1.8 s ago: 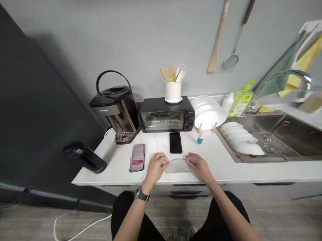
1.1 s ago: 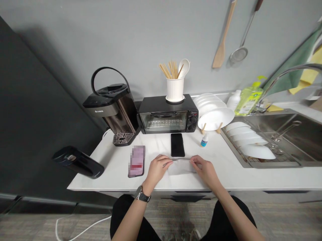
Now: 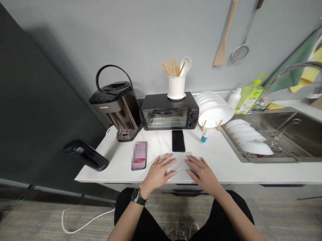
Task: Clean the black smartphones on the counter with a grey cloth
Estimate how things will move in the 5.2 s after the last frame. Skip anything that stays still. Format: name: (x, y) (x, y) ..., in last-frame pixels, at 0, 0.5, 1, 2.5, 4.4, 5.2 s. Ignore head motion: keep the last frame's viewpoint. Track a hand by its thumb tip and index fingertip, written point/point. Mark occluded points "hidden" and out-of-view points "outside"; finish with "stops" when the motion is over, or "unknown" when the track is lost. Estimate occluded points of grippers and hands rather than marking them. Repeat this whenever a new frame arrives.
small blue and white spray bottle: (204, 137) (205, 135) (199, 196) (192, 164) (191, 174) (211, 138)
left hand: (176, 175)/(178, 161) (174, 171)/(177, 158) (192, 197)/(187, 190) (168, 163)/(163, 169) (181, 176)/(174, 179) (178, 162)/(178, 161)
right hand: (189, 172)/(184, 162) (201, 136)/(204, 134) (193, 203)/(192, 195) (192, 167)/(183, 157) (195, 178)/(182, 171) (205, 141)/(214, 128)

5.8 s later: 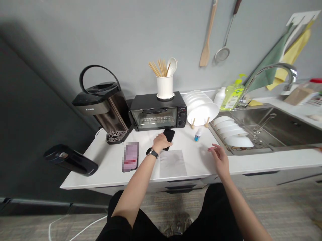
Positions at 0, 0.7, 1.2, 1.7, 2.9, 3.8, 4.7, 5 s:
black smartphone: (169, 137) (181, 176) (185, 177) (179, 179) (181, 180) (176, 136) (171, 139) (171, 139)
translucent grey phone case with black rim: hidden hidden hidden hidden (191, 187) (189, 172) (172, 173) (159, 176)
left hand: (172, 143)/(165, 137) (175, 186)/(179, 164) (178, 190)/(181, 162) (177, 195)/(175, 161) (182, 197)/(178, 167) (176, 144)/(177, 131) (166, 187)/(163, 165) (155, 190)/(149, 170)
right hand: (213, 149)/(213, 145) (189, 161)/(181, 164) (194, 168)/(183, 169) (192, 173)/(185, 166) (192, 172)/(186, 166) (206, 167)/(204, 160) (187, 159)/(186, 153) (180, 152)/(180, 152)

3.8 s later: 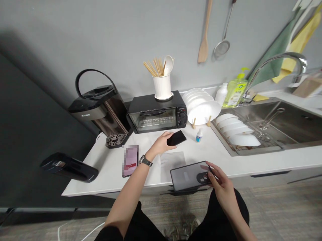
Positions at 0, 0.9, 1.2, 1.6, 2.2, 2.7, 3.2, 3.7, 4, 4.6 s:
grey cleaning cloth: (171, 163) (171, 163) (174, 166) (199, 147) (185, 157) (176, 163) (166, 161) (181, 158) (168, 162) (177, 160)
translucent grey phone case with black rim: (190, 176) (172, 178) (160, 182) (171, 167) (174, 164) (175, 164) (179, 163) (175, 163) (180, 163) (181, 165)
left hand: (176, 147)/(176, 133) (167, 193)/(162, 170) (156, 196)/(148, 176) (170, 180)/(163, 158) (172, 176)/(166, 153) (172, 176)/(165, 153) (169, 173)/(167, 154) (174, 176)/(169, 153) (170, 174)/(168, 154) (173, 176)/(170, 155)
right hand: (208, 171)/(207, 163) (188, 163)/(187, 156) (180, 155)/(181, 155) (201, 157)/(199, 156) (180, 167)/(180, 158) (181, 177)/(177, 167) (165, 177)/(165, 167) (182, 169)/(183, 158) (165, 177)/(165, 168) (172, 173)/(173, 165)

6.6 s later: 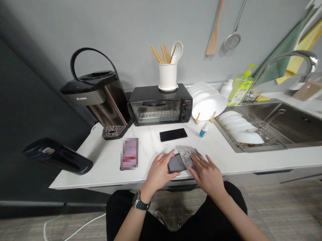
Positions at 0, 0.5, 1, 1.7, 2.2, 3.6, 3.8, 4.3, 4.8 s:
grey cleaning cloth: (187, 155) (182, 164) (172, 165) (172, 163) (179, 158) (171, 164) (177, 163) (171, 162) (184, 154)
translucent grey phone case with black rim: (182, 162) (187, 161) (187, 161) (186, 160) (188, 158) (185, 159) (187, 159) (185, 159) (182, 160)
left hand: (179, 174)/(176, 149) (177, 175)/(175, 149) (173, 173)/(174, 150) (174, 173)/(174, 151) (175, 172)/(175, 149) (172, 172)/(174, 149) (176, 174)/(175, 149) (173, 171)/(174, 150) (176, 171)/(175, 148)
right hand: (189, 166)/(190, 155) (189, 175)/(185, 166) (170, 181)/(169, 169) (170, 181)/(169, 170) (173, 172)/(175, 159) (167, 178)/(168, 170) (186, 177)/(182, 168) (169, 177)/(168, 165) (174, 169)/(179, 155)

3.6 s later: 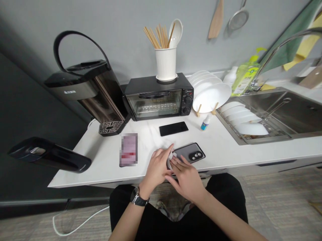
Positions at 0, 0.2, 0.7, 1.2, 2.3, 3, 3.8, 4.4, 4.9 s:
grey cleaning cloth: (172, 159) (179, 158) (172, 157) (185, 148) (193, 152) (196, 151) (186, 150) (190, 149) (195, 151)
left hand: (173, 167)/(175, 144) (177, 169)/(175, 144) (175, 166)/(174, 144) (178, 166)/(176, 143) (180, 168)/(176, 142) (180, 169)/(175, 142) (179, 167)/(177, 145) (180, 167)/(177, 144) (181, 169)/(178, 145)
right hand: (168, 174)/(169, 165) (187, 172)/(183, 163) (170, 172)/(169, 160) (176, 164)/(180, 149) (193, 167)/(192, 155) (195, 165)/(193, 154) (176, 166)/(180, 152) (181, 161)/(183, 150) (193, 161)/(192, 151)

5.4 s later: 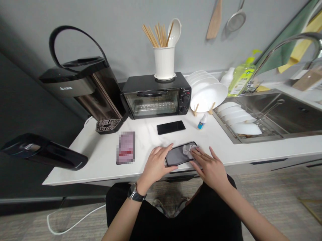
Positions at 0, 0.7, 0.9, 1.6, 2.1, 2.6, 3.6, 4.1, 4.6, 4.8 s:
grey cleaning cloth: (189, 151) (188, 148) (170, 160) (181, 145) (176, 155) (173, 158) (176, 153) stops
translucent grey phone case with black rim: (181, 155) (182, 154) (185, 152) (181, 153) (185, 149) stops
right hand: (189, 163)/(187, 153) (183, 162)/(185, 149) (165, 176)/(167, 159) (178, 160)/(178, 149) (177, 165)/(177, 152) (176, 164)/(174, 153) (181, 161)/(177, 154) stops

